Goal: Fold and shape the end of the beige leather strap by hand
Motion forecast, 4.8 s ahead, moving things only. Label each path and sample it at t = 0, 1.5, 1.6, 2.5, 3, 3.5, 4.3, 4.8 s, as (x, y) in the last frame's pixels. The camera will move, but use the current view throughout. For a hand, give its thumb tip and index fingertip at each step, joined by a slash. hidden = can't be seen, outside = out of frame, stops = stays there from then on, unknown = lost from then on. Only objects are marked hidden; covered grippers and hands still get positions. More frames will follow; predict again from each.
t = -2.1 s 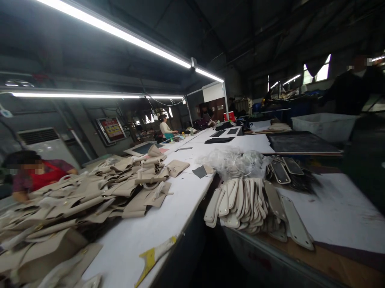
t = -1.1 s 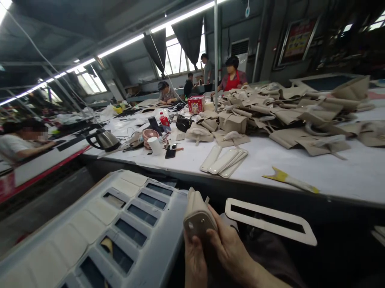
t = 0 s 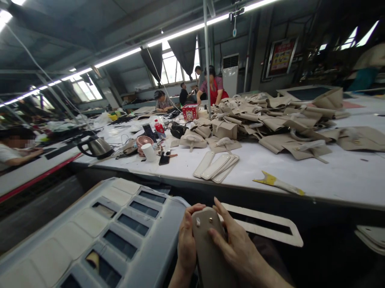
beige leather piece with studded base panel: (212, 252) (213, 242) (212, 249) (206, 251) (200, 239) (197, 228) (193, 255) (188, 258)
left hand: (187, 214)/(200, 209) (197, 212)/(203, 207) (188, 211)/(202, 207) (196, 218)/(194, 208) (194, 215)/(191, 209) (195, 216)/(191, 208) (194, 224)/(197, 215) unknown

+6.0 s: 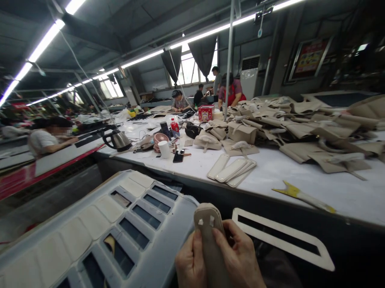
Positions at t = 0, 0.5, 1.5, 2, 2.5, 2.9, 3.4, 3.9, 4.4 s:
beige leather piece with studded base panel: (211, 246) (234, 251) (225, 248) (231, 255) (226, 258) (223, 256) (224, 259) (225, 251) (228, 249)
left hand: (202, 234)/(209, 237) (231, 230)/(221, 206) (224, 211)/(230, 209) (231, 231)/(234, 219) (217, 214)/(225, 215) (203, 214)/(222, 210) (224, 224)/(224, 212) (214, 217)/(217, 214) (224, 221)/(221, 214)
right hand: (214, 230)/(215, 238) (239, 229)/(236, 233) (240, 238)/(232, 241) (244, 277)/(237, 280) (236, 286)/outside (222, 222)/(222, 227) (222, 219)/(220, 223) (231, 235)/(231, 228) (234, 220)/(234, 225)

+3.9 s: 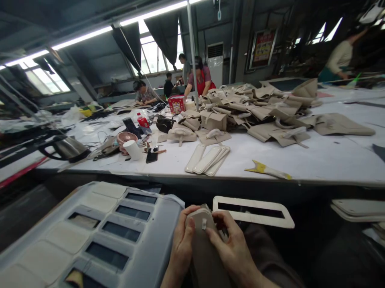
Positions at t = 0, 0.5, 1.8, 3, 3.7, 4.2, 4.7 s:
beige leather piece with studded base panel: (206, 250) (209, 246) (203, 243) (200, 243) (200, 239) (200, 237) (202, 237)
left hand: (191, 217)/(196, 211) (202, 218)/(199, 210) (192, 222)/(197, 228) (189, 224)/(195, 218) (189, 221)/(195, 220) (190, 217)/(194, 221) (192, 212)/(194, 222)
right hand: (210, 230)/(211, 222) (211, 214)/(212, 219) (211, 214)/(216, 222) (207, 213)/(213, 219) (207, 213)/(213, 220) stops

